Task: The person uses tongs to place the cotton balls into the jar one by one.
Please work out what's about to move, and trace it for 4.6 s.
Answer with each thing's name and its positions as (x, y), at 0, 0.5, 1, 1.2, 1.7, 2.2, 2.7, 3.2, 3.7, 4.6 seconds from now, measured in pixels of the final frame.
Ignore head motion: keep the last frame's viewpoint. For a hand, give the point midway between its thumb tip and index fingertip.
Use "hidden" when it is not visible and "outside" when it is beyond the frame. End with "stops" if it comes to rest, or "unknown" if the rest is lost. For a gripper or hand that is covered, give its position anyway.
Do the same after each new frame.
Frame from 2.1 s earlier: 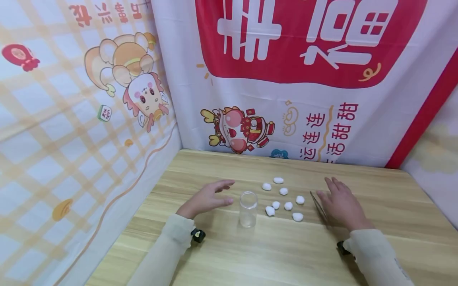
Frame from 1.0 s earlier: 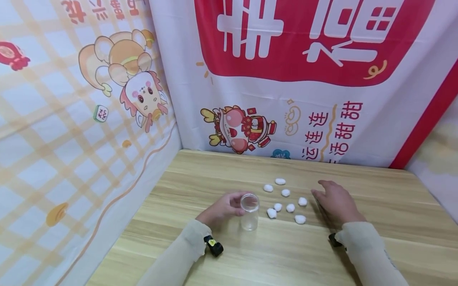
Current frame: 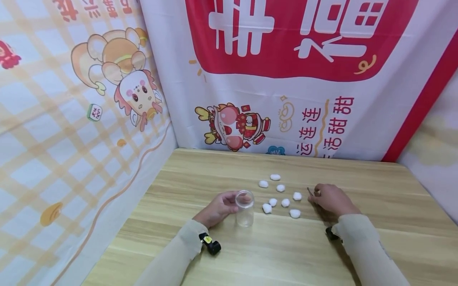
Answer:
metal tweezers: (316, 203) (316, 202) (322, 199) (323, 196) (316, 184) (314, 179) (315, 178) (315, 178) (312, 179) (311, 183)
right hand: (308, 196) (309, 199) (311, 190) (312, 183) (311, 174) (312, 172) (316, 171) (317, 171) (312, 172) (311, 175)

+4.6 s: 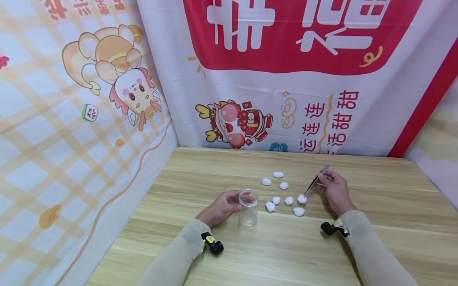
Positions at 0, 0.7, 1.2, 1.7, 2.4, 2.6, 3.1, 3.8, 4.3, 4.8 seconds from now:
metal tweezers: (316, 181) (320, 178) (323, 169) (318, 162) (312, 158) (307, 157) (295, 157) (283, 161) (277, 163) (270, 167)
white cotton ball: (302, 199) (306, 194) (306, 184) (301, 179) (294, 175) (290, 173) (280, 175) (269, 179) (263, 183) (257, 187)
right hand: (315, 173) (319, 170) (323, 163) (319, 157) (313, 152) (308, 150) (298, 149) (285, 151) (278, 154) (272, 157)

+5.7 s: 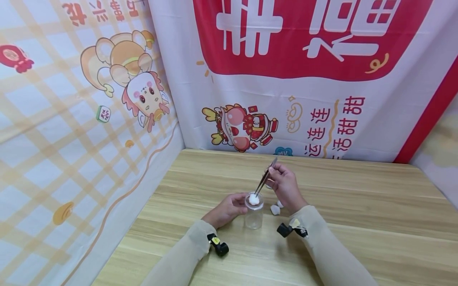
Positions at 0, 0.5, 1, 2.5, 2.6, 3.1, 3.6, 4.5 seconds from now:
metal tweezers: (266, 176) (269, 176) (269, 176) (292, 171) (294, 171) (302, 174) (313, 178) (319, 185)
white cotton ball: (254, 199) (254, 222) stops
right hand: (265, 167) (269, 165) (270, 164) (294, 161) (296, 162) (304, 163) (315, 169) (318, 176)

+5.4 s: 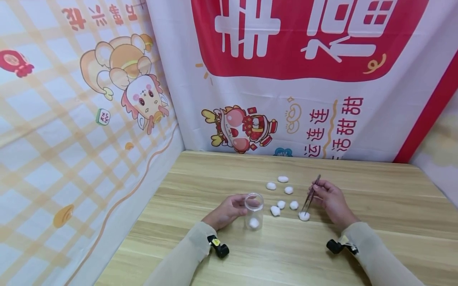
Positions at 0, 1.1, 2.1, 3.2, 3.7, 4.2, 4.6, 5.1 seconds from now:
metal tweezers: (311, 195) (311, 197) (313, 197) (315, 199) (317, 196) (321, 197) (318, 198) (322, 194)
right hand: (309, 184) (306, 189) (310, 187) (311, 190) (314, 187) (317, 188) (315, 190) (318, 186)

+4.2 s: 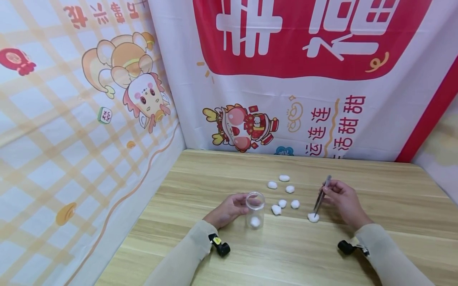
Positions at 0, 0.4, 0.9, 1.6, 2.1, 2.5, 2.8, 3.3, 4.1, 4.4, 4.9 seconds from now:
metal tweezers: (322, 195) (320, 197) (323, 193) (324, 186) (322, 182) (318, 178) (311, 175) (306, 173) (295, 171) (292, 169) (287, 166)
white cotton ball: (313, 218) (312, 219) (314, 214) (313, 205) (311, 201) (305, 197) (300, 194) (295, 193) (284, 190) (281, 189) (275, 187)
right hand: (318, 187) (316, 189) (319, 185) (321, 177) (320, 173) (317, 169) (311, 165) (305, 164) (296, 160) (293, 158) (287, 156)

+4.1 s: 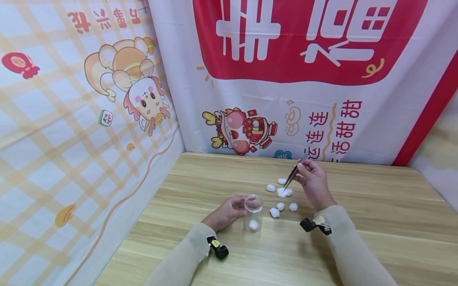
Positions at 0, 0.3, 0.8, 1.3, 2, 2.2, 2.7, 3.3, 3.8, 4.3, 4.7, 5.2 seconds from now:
metal tweezers: (293, 174) (290, 172) (285, 168) (274, 170) (265, 177) (264, 179) (265, 180) (266, 179) (271, 178) (288, 178) (291, 177) (296, 175)
white cotton ball: (282, 192) (280, 191) (273, 189) (263, 191) (255, 199) (253, 201) (255, 202) (255, 219) stops
right hand: (294, 163) (291, 161) (285, 159) (274, 159) (264, 167) (263, 168) (264, 168) (267, 167) (272, 166) (289, 166) (291, 164) (296, 164)

